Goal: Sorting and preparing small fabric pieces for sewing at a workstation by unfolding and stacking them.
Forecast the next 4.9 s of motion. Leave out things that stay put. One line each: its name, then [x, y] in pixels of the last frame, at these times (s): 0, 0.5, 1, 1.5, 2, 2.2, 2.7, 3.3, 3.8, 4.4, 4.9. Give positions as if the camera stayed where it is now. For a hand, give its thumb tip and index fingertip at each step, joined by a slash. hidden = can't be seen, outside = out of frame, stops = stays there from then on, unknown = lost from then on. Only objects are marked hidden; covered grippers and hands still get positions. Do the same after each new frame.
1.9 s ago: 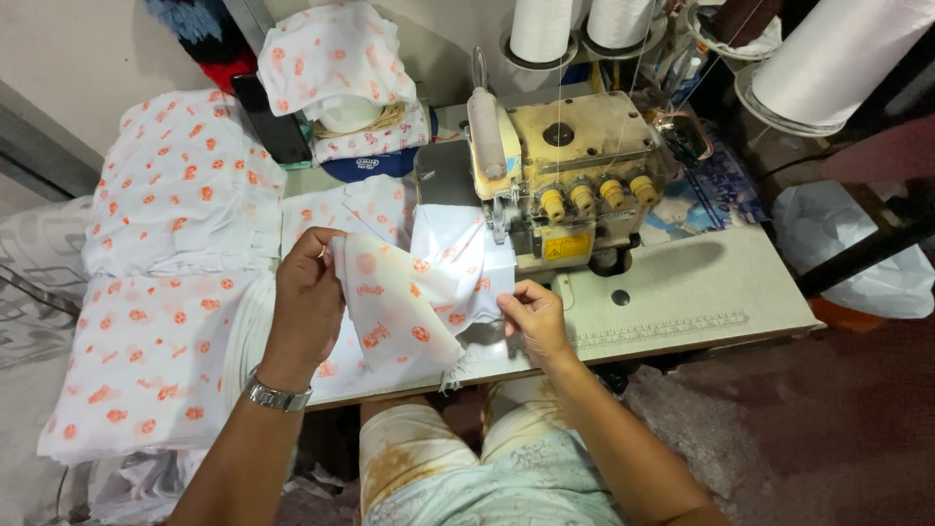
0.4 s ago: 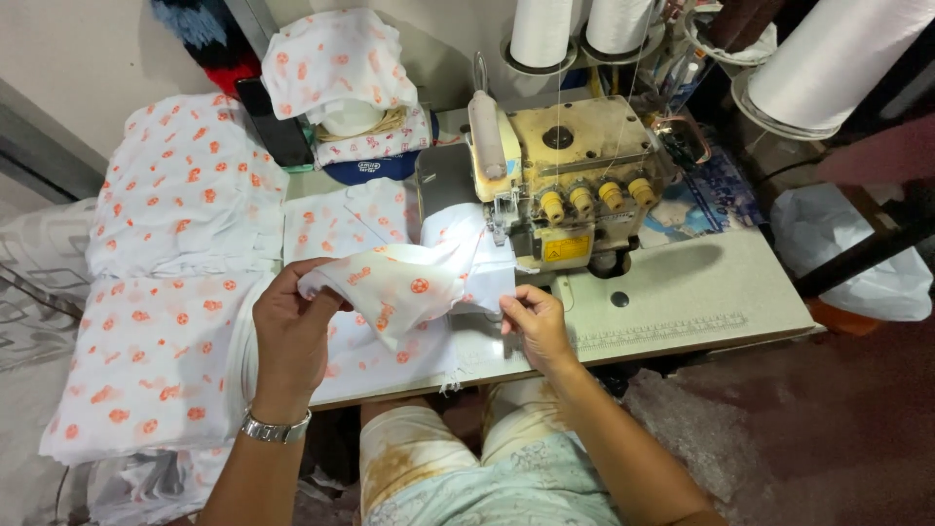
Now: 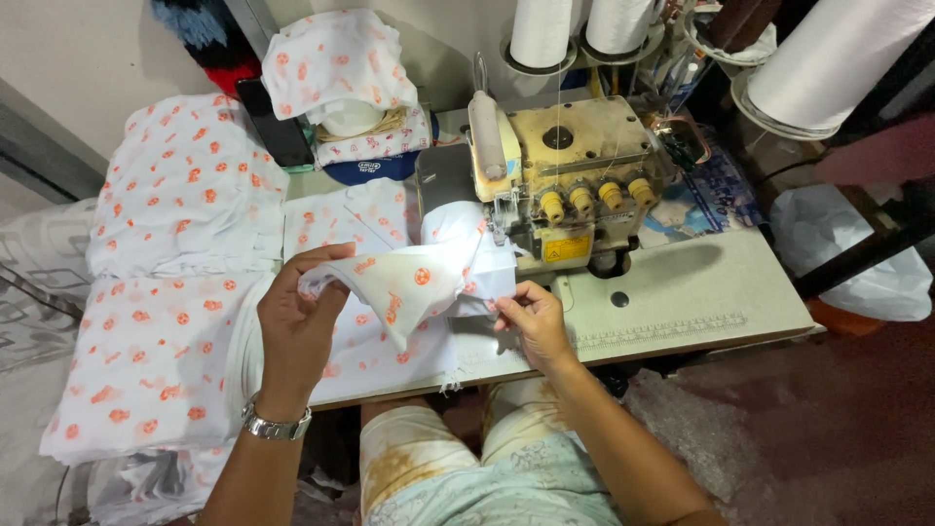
white fabric piece with orange print: [419, 275] [421, 276] [426, 284] [427, 289] [430, 295] [430, 295] [431, 291] [433, 285] [438, 283] stops
left hand: [345, 283]/[345, 271] [335, 282]/[332, 278] [335, 283]/[332, 285] [333, 292]/[331, 299] [340, 292]/[337, 304] [344, 295]/[339, 309] [349, 296]/[345, 307] [356, 296]/[354, 307] [363, 312]/[367, 302] [373, 322]/[378, 310] [382, 327]/[384, 317]

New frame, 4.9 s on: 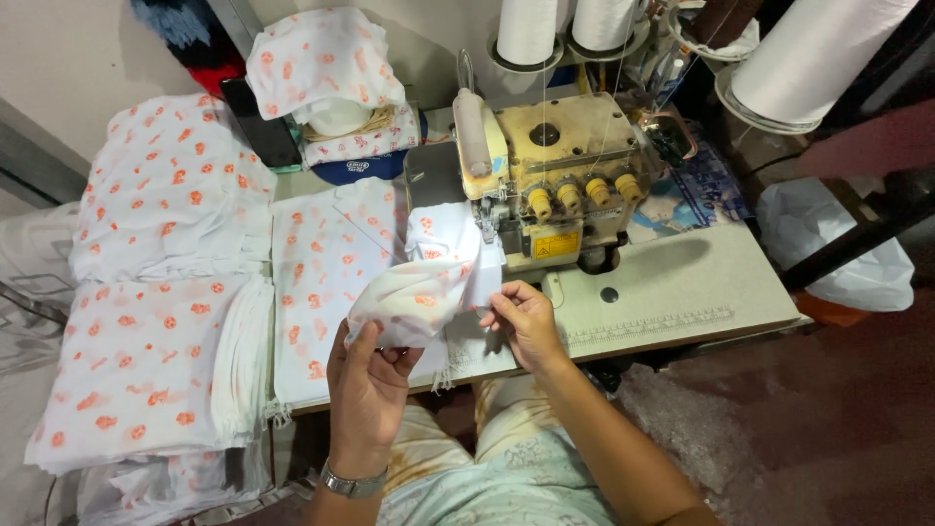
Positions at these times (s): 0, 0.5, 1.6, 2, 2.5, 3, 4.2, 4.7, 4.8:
white fabric piece with orange print: [431, 282] [430, 278] [403, 266] [397, 261] [389, 277] [418, 322] [503, 346] [459, 398] [424, 415]
left hand: [370, 327]/[373, 318] [376, 329]/[374, 316] [355, 320]/[340, 314] [360, 324]/[332, 307] [359, 354]/[346, 323] [393, 417]/[392, 402] [491, 401]/[480, 385] [463, 369]/[454, 369] [436, 389]/[430, 389]
right hand: [491, 297]/[494, 298] [494, 291]/[500, 285] [452, 292]/[456, 246] [445, 281]/[451, 234] [439, 281]/[441, 236] [456, 300]/[454, 262] [515, 278]/[519, 256] [494, 362]/[491, 325] [483, 413]/[470, 385]

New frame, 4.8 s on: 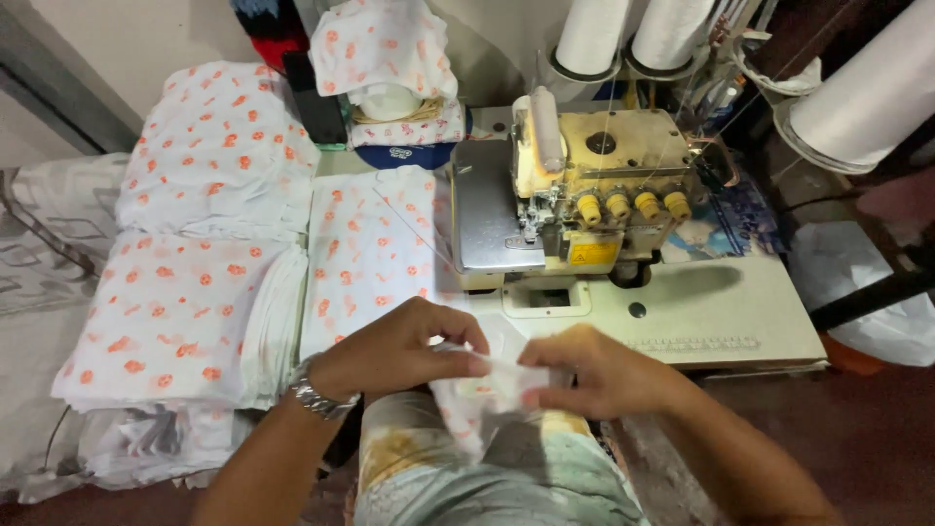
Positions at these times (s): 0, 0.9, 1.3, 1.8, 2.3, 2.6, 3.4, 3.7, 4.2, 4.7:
white fabric piece with orange print: [479, 392] [402, 344] [396, 375] [347, 457] [146, 359] outside [176, 319] stops
left hand: [491, 369]/[482, 369] [258, 384]/[248, 386] [215, 450]/[199, 463] outside outside outside [221, 409]/[220, 398] [309, 386]/[302, 374] [377, 358]/[382, 358] [377, 330]/[373, 331]
right hand: [524, 401]/[514, 373] [492, 308]/[491, 299] [517, 321]/[516, 319] [432, 379]/[431, 370] [36, 130]/[9, 147] [43, 56]/[24, 70] [290, 252]/[274, 253] [308, 276]/[287, 268] [423, 338]/[410, 335] [391, 339]/[391, 340]

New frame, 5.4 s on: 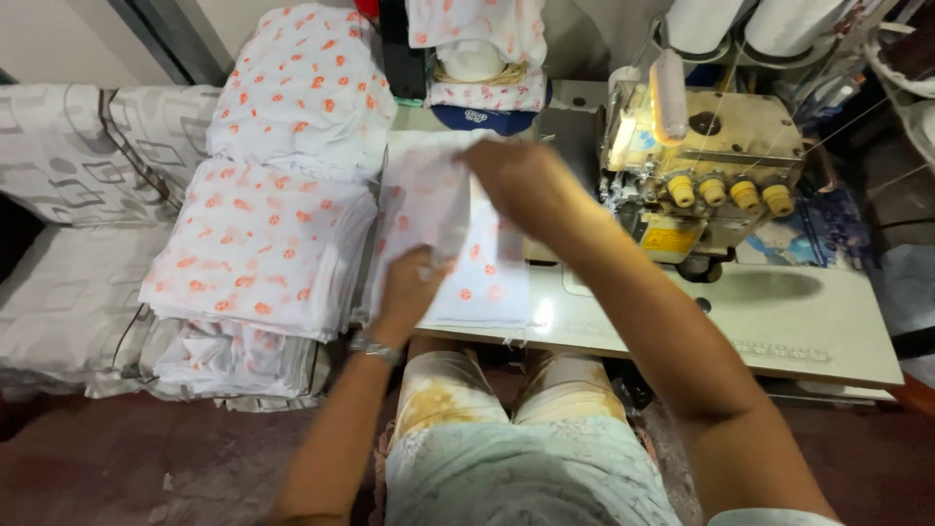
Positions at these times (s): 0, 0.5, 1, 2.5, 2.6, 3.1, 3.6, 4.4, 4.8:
white fabric piece with orange print: [435, 219] [516, 307] [511, 268] [545, 244] [549, 237] [538, 237] [537, 230] [523, 233] [513, 226]
left hand: [453, 266]/[442, 263] [404, 290]/[416, 281] [529, 105]/[535, 105] [621, 234]/[605, 179] [621, 229]/[608, 170] [616, 219]/[613, 161] [525, 218]/[528, 209] [477, 221]/[486, 212] [498, 208]/[492, 199]
right hand: [483, 158]/[468, 166] [650, 169]/[650, 183] [622, 315]/[600, 293] [624, 243]/[663, 206] [624, 239]/[664, 201] [613, 240]/[655, 205] [606, 250]/[636, 241] [606, 253]/[609, 256] [599, 251]/[606, 250]

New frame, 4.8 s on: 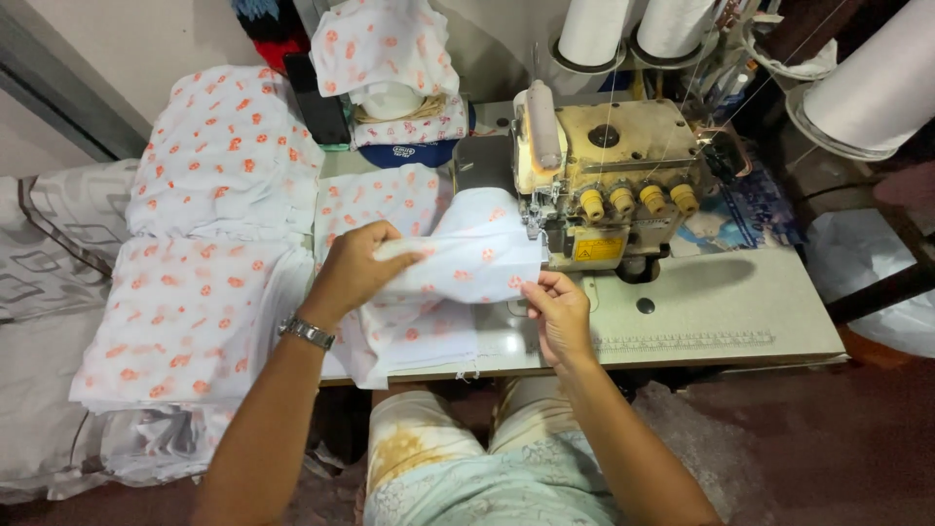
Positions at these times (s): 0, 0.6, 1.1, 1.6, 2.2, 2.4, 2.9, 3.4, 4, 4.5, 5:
white fabric piece with orange print: [438, 267] [431, 275] [426, 282] [424, 288] [434, 282] [437, 280] [453, 272] [458, 266] stops
left hand: [409, 258]/[404, 249] [310, 274]/[330, 276] [327, 284]/[341, 241] [311, 299]/[333, 267] [357, 276]/[355, 256] [359, 265]/[365, 249] [371, 248]/[374, 231] [378, 235]/[381, 219] [384, 226]/[395, 209] [383, 226]/[396, 218] [384, 241]/[391, 230]
right hand: [524, 281]/[531, 279] [527, 291]/[532, 291] [521, 321]/[522, 326] [519, 325]/[516, 328] [522, 321]/[522, 323] [523, 319]/[522, 321] [526, 314]/[526, 318] [522, 310]/[525, 314] [523, 307]/[526, 311] [527, 305]/[529, 308] [524, 305]/[530, 305]

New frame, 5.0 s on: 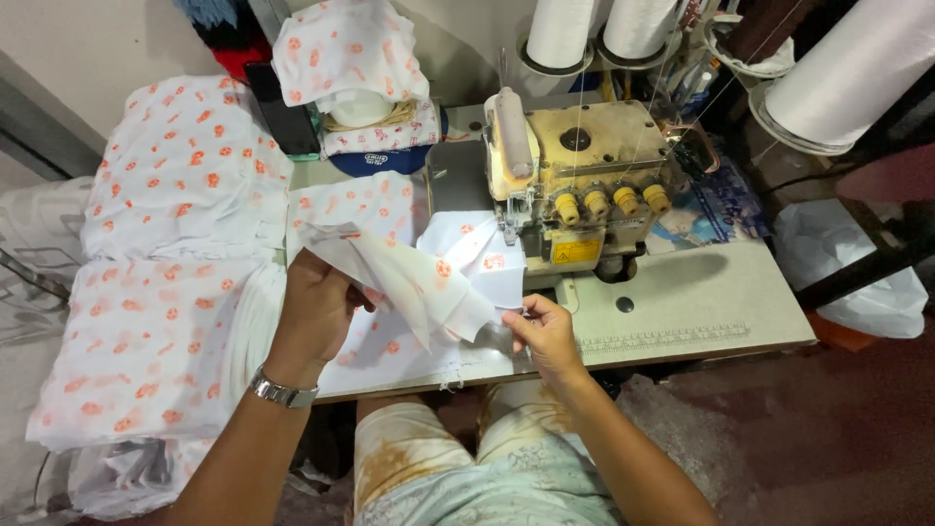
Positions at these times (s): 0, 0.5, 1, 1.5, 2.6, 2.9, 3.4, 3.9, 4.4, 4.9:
left hand: [356, 259]/[363, 248] [360, 272]/[364, 259] [349, 275]/[352, 245] [359, 317]/[344, 278] [321, 279]/[318, 264] [329, 272]/[324, 266] [335, 279]/[328, 274] [340, 289]/[337, 286] [357, 293]/[354, 302] [362, 294]/[359, 304]

